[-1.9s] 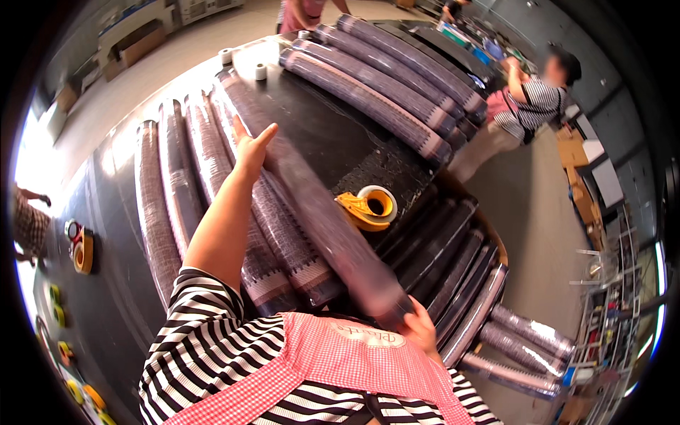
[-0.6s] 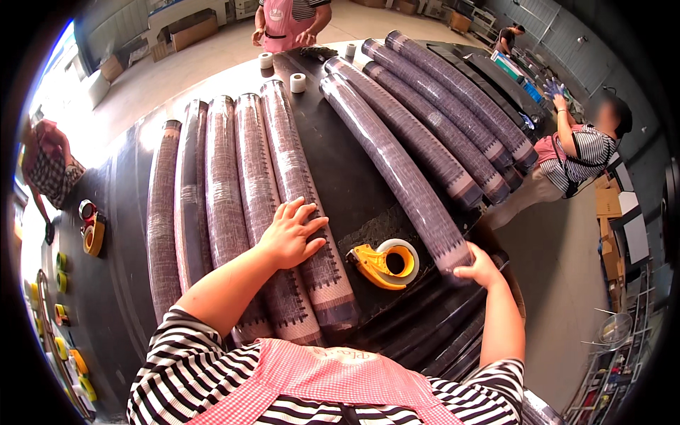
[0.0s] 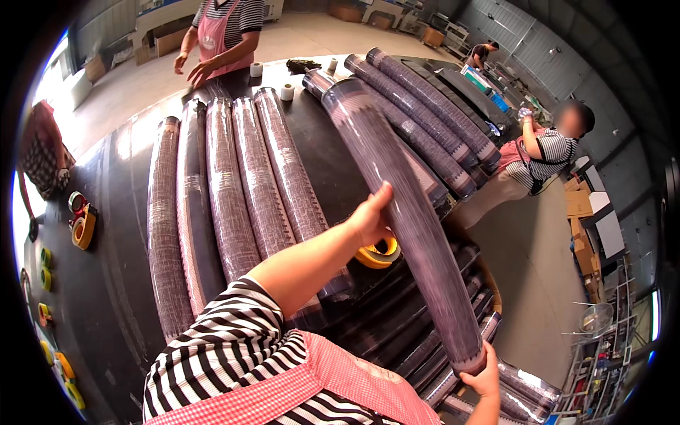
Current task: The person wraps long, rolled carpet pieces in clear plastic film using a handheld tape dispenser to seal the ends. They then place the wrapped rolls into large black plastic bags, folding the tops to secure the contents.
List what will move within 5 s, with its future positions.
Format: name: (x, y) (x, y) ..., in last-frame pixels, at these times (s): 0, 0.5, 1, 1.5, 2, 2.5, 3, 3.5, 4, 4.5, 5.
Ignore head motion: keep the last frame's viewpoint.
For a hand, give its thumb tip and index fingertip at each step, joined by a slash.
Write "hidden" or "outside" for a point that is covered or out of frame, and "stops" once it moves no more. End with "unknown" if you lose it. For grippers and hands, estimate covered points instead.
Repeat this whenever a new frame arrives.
plastic-wrapped purple carpet roll: (409, 207) (443, 298) (450, 275) (424, 239) (361, 242) (333, 226) (324, 205) (335, 184) stops
plastic-wrapped purple carpet roll: (412, 159) (412, 159) (412, 159) (412, 159) (412, 159) (412, 159) (412, 159) (412, 159) (397, 135) (437, 203) (456, 244)
yellow tape dispenser: (377, 252) (377, 252) (377, 252) (377, 252) (377, 252) (377, 252) (381, 240) (390, 229) stops
left hand: (387, 186)/(404, 197) (435, 373)/(447, 354) (361, 164)/(372, 167) (333, 135)/(356, 133) (339, 168)/(304, 155) (312, 168)/(277, 146) (331, 209)/(329, 197) (325, 213)/(326, 201) (327, 216)/(328, 205) (394, 198)/(389, 206) (456, 270)/(464, 266)
right hand: (461, 376)/(484, 341) (456, 375)/(477, 367) (459, 379)/(513, 346) (441, 359)/(560, 302) (375, 342)/(423, 314) (344, 333)/(380, 307) (373, 274)/(383, 257) (420, 215)/(430, 207) (420, 208)/(435, 195) (501, 312)/(494, 301) (457, 395)/(481, 373)

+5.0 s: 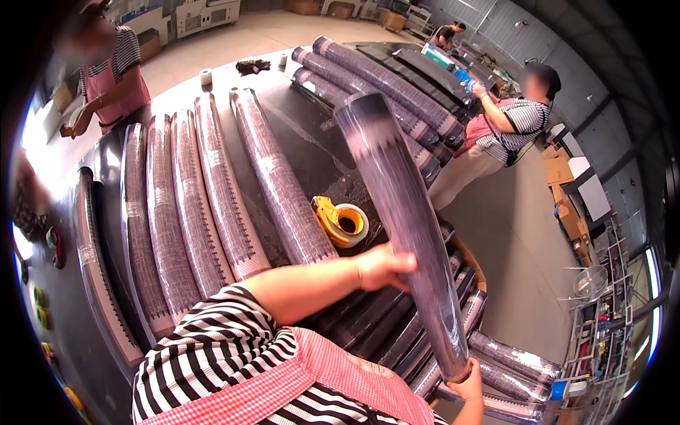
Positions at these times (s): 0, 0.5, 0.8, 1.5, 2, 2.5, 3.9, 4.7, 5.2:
plastic-wrapped purple carpet roll: (412, 228) (444, 288) (407, 214) (293, 174) (294, 178) (293, 169) stops
plastic-wrapped purple carpet roll: (368, 119) (368, 119) (368, 119) (368, 119) (368, 119) (368, 119) (342, 141) (375, 167) (407, 216)
yellow tape dispenser: (341, 222) (341, 222) (341, 222) (341, 222) (361, 198) (365, 190) stops
left hand: (412, 258)/(426, 251) (431, 364)/(434, 355) (418, 262)/(419, 234) (330, 168)/(315, 167) (320, 155)/(307, 163) (309, 179)/(305, 180) (312, 182)/(309, 182) (294, 137)/(330, 153) (414, 260)/(422, 236)
right hand: (448, 384)/(471, 358) (432, 384)/(455, 366) (438, 374)/(458, 349) (343, 251)/(350, 235) (348, 215)/(357, 208) (432, 177)/(438, 183) (397, 201)/(417, 180) (470, 273)/(506, 227) (487, 345)/(494, 341)

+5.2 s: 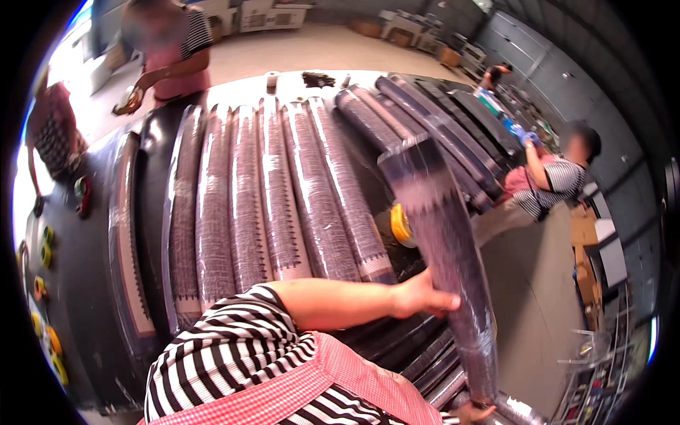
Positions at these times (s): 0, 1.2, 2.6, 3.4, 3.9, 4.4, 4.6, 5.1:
plastic-wrapped purple carpet roll: (452, 260) (441, 275) (401, 222) (370, 173) (374, 190) stops
plastic-wrapped purple carpet roll: (372, 125) (372, 125) (372, 125) (372, 125) (372, 125) (372, 125) (435, 164) (463, 176)
left hand: (455, 300)/(463, 281) (437, 329)/(444, 317) (394, 171)/(380, 165) (403, 228)/(400, 204) (392, 265)/(397, 242) (383, 262)/(388, 241) (382, 263)/(387, 242) (378, 259)/(383, 238)
right hand: (487, 392)/(493, 390) (482, 407)/(479, 399) (449, 318)/(454, 302) (409, 274)/(417, 256) (385, 284)/(401, 265) (454, 231)/(479, 220) (449, 231)/(464, 226) (457, 216)/(501, 224)

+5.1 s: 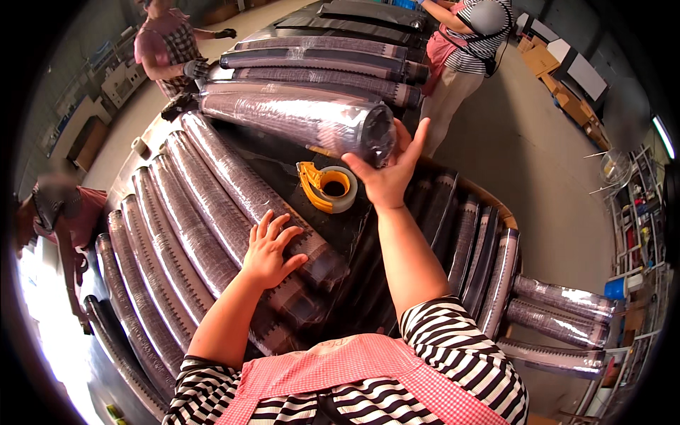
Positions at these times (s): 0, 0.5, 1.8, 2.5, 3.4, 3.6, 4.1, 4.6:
plastic-wrapped purple carpet roll: (297, 115) (280, 165) (431, 268) (320, 185) (288, 187) (291, 180) stops
yellow tape dispenser: (327, 186) (327, 186) (327, 186) (327, 186) (333, 173) (359, 160) (357, 161) (358, 174)
left hand: (305, 258)/(299, 230) (305, 249)/(298, 222) (430, 349)/(439, 311) (253, 124)/(239, 130) (290, 157)/(287, 150) (293, 157)/(289, 151) (295, 156)/(292, 152) (303, 176)/(296, 166)
right hand: (348, 157)/(422, 121) (305, 239)/(435, 169) (501, 344)/(519, 333) (462, 319)/(471, 305) (348, 199)/(354, 187) (372, 176)/(373, 166) (355, 182)/(362, 164) (355, 142)/(363, 120)

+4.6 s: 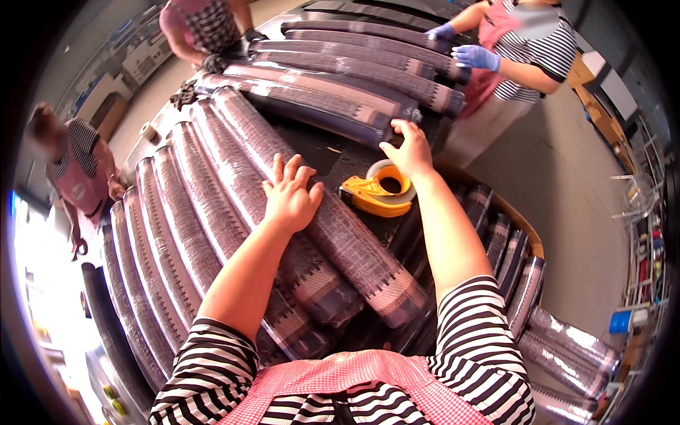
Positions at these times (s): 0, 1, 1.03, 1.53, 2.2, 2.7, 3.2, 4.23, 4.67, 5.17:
plastic-wrapped purple carpet roll: (303, 109) (299, 100) (297, 102) (291, 104) (274, 101) (274, 101) (274, 101) (274, 101) (274, 101) hidden
left hand: (318, 187)/(310, 173) (326, 186)/(314, 170) (326, 186)/(315, 170) (326, 178)/(309, 158) (328, 177)/(311, 155) (323, 178)/(307, 158) (318, 174)/(304, 152) outside/(300, 416) outside outside
right hand: (381, 149)/(392, 124) (400, 106)/(383, 115) (399, 109)/(382, 118) (393, 119)/(364, 132) (382, 127)/(390, 125) (401, 221)/(407, 199) (418, 256)/(427, 229) (406, 335)/(414, 321) outside/(412, 424) outside

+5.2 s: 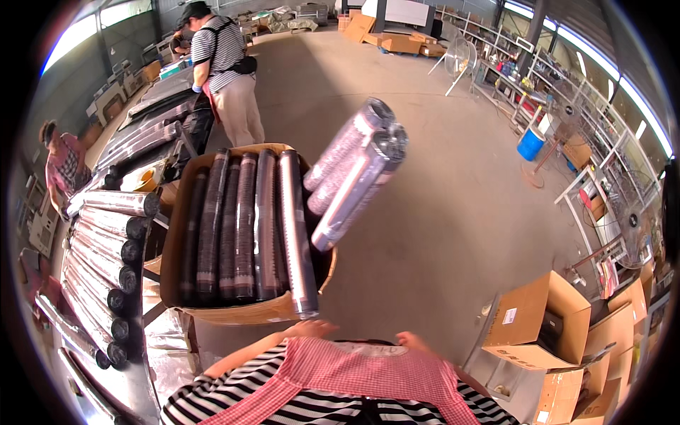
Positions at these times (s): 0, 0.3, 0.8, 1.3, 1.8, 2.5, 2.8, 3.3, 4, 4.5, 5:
left hand: (325, 348)/(332, 326) (404, 303)/(411, 282) (471, 241)/(473, 235) (403, 190)/(393, 173) (389, 173)/(377, 171) (394, 125)/(392, 124) (325, 130)/(319, 134) (309, 139)/(305, 146) (275, 86)/(269, 91) (243, 73)/(239, 76) (181, 106)/(177, 109)
right hand: (392, 342)/(392, 335) (445, 304)/(447, 296) (477, 297)/(476, 293) (444, 189)/(440, 184) (425, 157)/(412, 154) (421, 140)/(420, 140) (405, 117)/(404, 117) (342, 87)/(341, 88) (318, 80)/(320, 82) (274, 75)/(272, 76) (262, 78)/(262, 80)

